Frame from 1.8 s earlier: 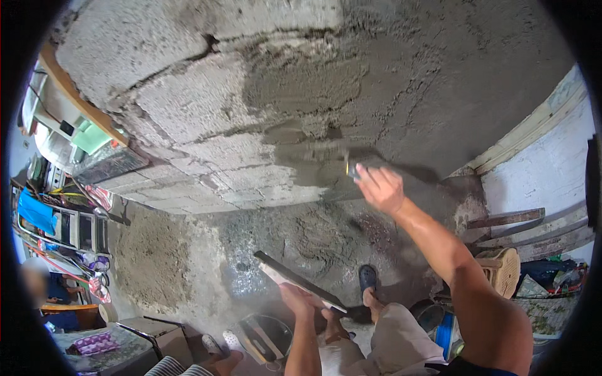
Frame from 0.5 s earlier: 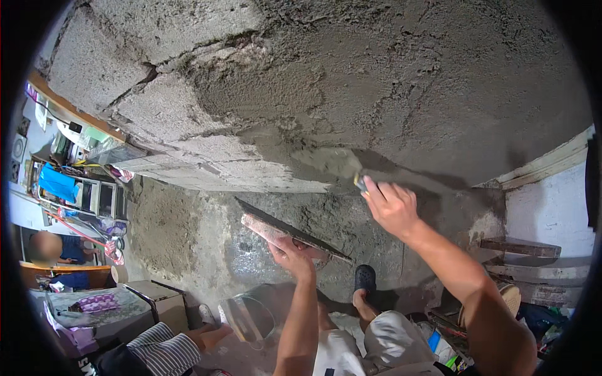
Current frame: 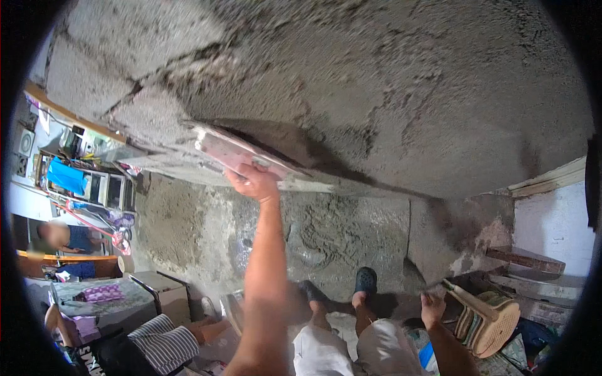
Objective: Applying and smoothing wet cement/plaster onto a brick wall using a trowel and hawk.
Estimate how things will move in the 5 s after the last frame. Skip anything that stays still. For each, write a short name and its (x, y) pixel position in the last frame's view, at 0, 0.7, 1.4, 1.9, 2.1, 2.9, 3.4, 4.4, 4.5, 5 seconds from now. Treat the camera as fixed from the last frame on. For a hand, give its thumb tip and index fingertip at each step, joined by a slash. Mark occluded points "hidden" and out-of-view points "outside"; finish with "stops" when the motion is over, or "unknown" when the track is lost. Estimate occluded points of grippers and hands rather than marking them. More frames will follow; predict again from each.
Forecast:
pointed metal trowel with yellow-grey handle: (417, 281) (418, 290) (419, 308) (415, 293) (414, 296) (397, 298) (394, 295) (313, 225) (316, 224) (337, 236)
rectangular plastering float (hawk) with pinkish-white handle: (247, 151) (281, 165) (260, 133) (274, 145) (278, 146) (272, 144) (294, 200) (287, 287) (288, 285) (304, 284)
left hand: (246, 165)/(239, 163) (286, 176)/(274, 173) (272, 152)/(258, 150) (279, 155)/(274, 157) (277, 162)/(264, 158) (282, 163)/(278, 167) (294, 208)/(285, 204) (268, 286)/(282, 285) (270, 284)/(284, 284) (290, 282)/(296, 283)
right hand: (426, 297)/(430, 296) (428, 307)/(433, 311) (429, 318)/(433, 322) (427, 307)/(429, 312) (426, 310)/(428, 312) (409, 310)/(412, 312) (408, 306)/(408, 312) (317, 230)/(324, 232) (319, 234)/(326, 236) (344, 247)/(352, 246)

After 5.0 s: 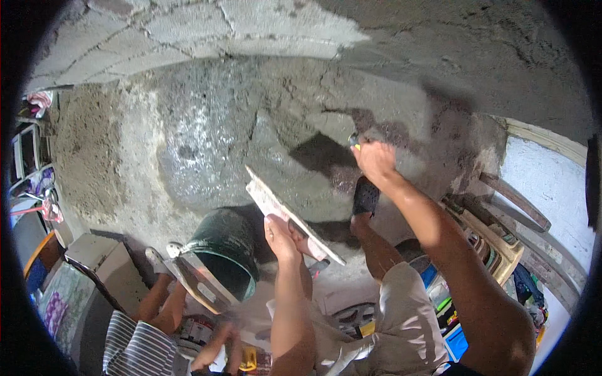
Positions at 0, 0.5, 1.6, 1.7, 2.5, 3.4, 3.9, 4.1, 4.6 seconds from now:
pointed metal trowel with yellow-grey handle: (341, 130) (356, 103) (317, 83) (318, 84) (345, 88) (363, 133) (364, 134) (382, 154) (512, 286)
rectangular plastering float (hawk) with pinkish-white handle: (293, 217) (285, 215) (294, 212) (296, 210) (295, 204) (295, 239) (274, 224) (269, 211) (286, 220)
left hand: (269, 219)/(278, 218) (260, 218)/(273, 217) (268, 213)/(281, 214) (270, 211)/(283, 212) (269, 208)/(283, 210) (270, 239)/(283, 236) (250, 216)/(271, 209) (241, 202)/(269, 191) (248, 207)/(288, 193)
right hand: (356, 149)/(365, 147) (368, 113)/(380, 116) (324, 88)/(334, 91) (327, 88)/(336, 91) (353, 95)/(362, 101) (383, 145)/(388, 152) (388, 154)/(393, 162) (410, 182)/(416, 184) (559, 259)/(546, 269)

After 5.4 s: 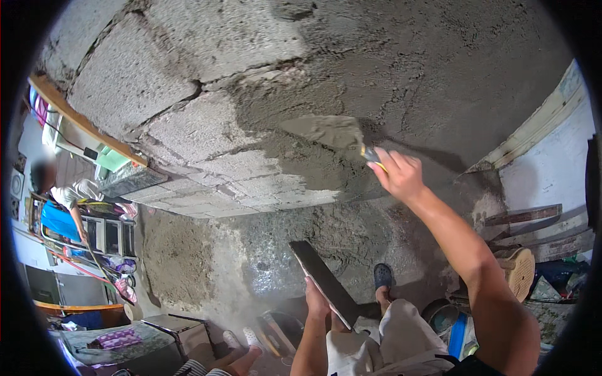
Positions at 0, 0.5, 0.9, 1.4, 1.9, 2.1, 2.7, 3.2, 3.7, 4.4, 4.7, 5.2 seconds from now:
pointed metal trowel with yellow-grey handle: (340, 134) (361, 182) (324, 136) (337, 161) (333, 168) (331, 189) (360, 180) (318, 147) (325, 164) (360, 218) (433, 265) (441, 297)
rectangular plastering float (hawk) with pinkish-white handle: (325, 284) (308, 236) (316, 252) (312, 275) (300, 276) (303, 278) (303, 276) (302, 286) (297, 293) (290, 265) (301, 177) (261, 145)
left hand: (307, 279)/(321, 272) (296, 243)/(306, 243) (301, 258)/(307, 255) (297, 278)/(306, 276) (286, 279)/(290, 274) (289, 281)/(292, 276) (291, 282)/(292, 277) (290, 287)/(291, 283) (284, 296)/(287, 291) (284, 273)/(282, 270) (307, 197)/(296, 196) (273, 152)/(262, 157)
right hand: (374, 169)/(380, 153) (388, 204)/(391, 189) (358, 166)/(359, 148) (372, 188)/(372, 172) (358, 188)/(357, 175) (356, 205)/(354, 192) (380, 198)/(379, 186) (347, 175)/(343, 160) (352, 194)/(349, 179) (374, 232)/(372, 221) (443, 278)/(445, 273) (452, 303)/(454, 302)

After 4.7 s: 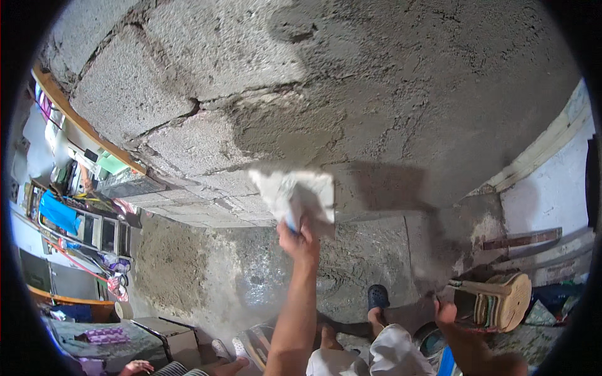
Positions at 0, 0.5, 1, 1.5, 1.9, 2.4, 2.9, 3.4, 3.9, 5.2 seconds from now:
pointed metal trowel with yellow-grey handle: (428, 290) (434, 321) (427, 309) (433, 306) (430, 297) (424, 308) (437, 307) (434, 308) (410, 301) (397, 277)
rectangular plastering float (hawk) with pinkish-white handle: (297, 199) (260, 165) (270, 219) (294, 169) (270, 209) (304, 223) (344, 173) (305, 219) (327, 236) (316, 207)
left hand: (302, 220)/(291, 218) (271, 172)/(260, 176) (273, 223)/(269, 228) (304, 177)/(294, 184) (262, 212)/(258, 220) (315, 229)/(304, 235) (351, 180)/(343, 183) (297, 220)/(290, 229) (315, 237)/(320, 234) (320, 214)/(312, 213)
right hand: (437, 303)/(440, 298) (445, 328)/(447, 326) (442, 321)/(443, 319) (447, 314)/(449, 313) (445, 308)/(445, 306) (437, 320)/(439, 321) (450, 314)/(450, 316) (448, 316)/(447, 319) (422, 314)/(421, 323) (400, 276)/(405, 278)

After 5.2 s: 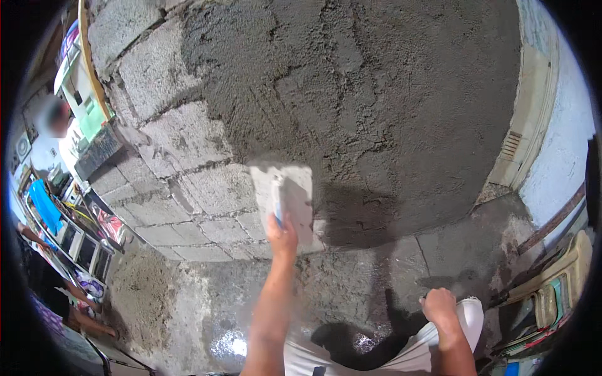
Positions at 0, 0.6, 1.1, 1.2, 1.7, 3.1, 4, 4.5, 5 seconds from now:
pointed metal trowel with yellow-grey handle: (418, 303) (390, 307) (379, 327) (382, 333) (377, 324) (336, 333) (345, 320) (339, 283) (357, 315)
rectangular plastering float (hawk) with pinkish-white handle: (283, 205) (310, 103) (338, 256) (320, 281) (268, 281) (255, 283) (245, 285) (248, 288) (242, 290)
left hand: (290, 215)/(280, 213) (319, 108)/(306, 109) (335, 256)/(327, 254) (324, 272)/(322, 273) (251, 284)/(264, 276) (237, 290)/(247, 285) (231, 289)/(237, 280) (233, 293)/(240, 284) (224, 291)/(233, 286)
right hand: (421, 299)/(430, 301) (393, 311)/(402, 309) (395, 329)/(401, 324) (398, 328)/(405, 323) (390, 327)/(398, 324) (346, 339)/(353, 335) (367, 322)/(374, 319) (356, 278)/(366, 280) (372, 315)/(382, 311)

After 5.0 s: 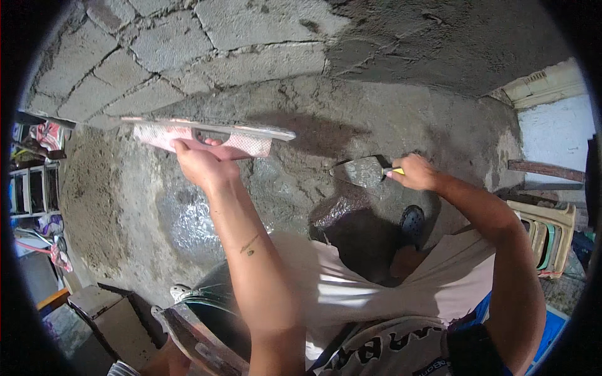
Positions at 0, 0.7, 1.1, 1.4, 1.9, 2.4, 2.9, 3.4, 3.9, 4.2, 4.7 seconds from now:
pointed metal trowel with yellow-grey handle: (369, 172) (333, 162) (362, 91) (369, 92) (397, 86) (450, 86) (459, 89) (466, 121) (462, 116) (461, 112) (454, 142)
rectangular plastering float (hawk) with pinkish-white handle: (206, 134) (205, 135) (289, 126) (311, 112) (318, 100) (310, 68) (318, 25) (314, 89) (321, 38) (329, 14) (290, 92)
left hand: (175, 142)/(189, 130) (182, 134)/(199, 118) (274, 118)/(280, 109) (305, 107)/(311, 94) (302, 98)/(313, 78) (288, 67)/(296, 61) (291, 28)/(303, 30) (289, 91)/(308, 82) (293, 40)/(311, 42) (299, 15)/(317, 21) (258, 93)/(273, 86)
right hand: (391, 175)/(400, 172) (360, 163)/(366, 163) (405, 118)/(408, 112) (414, 127)/(420, 104) (435, 121)/(438, 101) (493, 132)/(498, 116) (489, 133)/(490, 128) (501, 160)/(505, 158) (495, 158)/(496, 155) (489, 146)/(490, 147) (482, 173)/(488, 174)

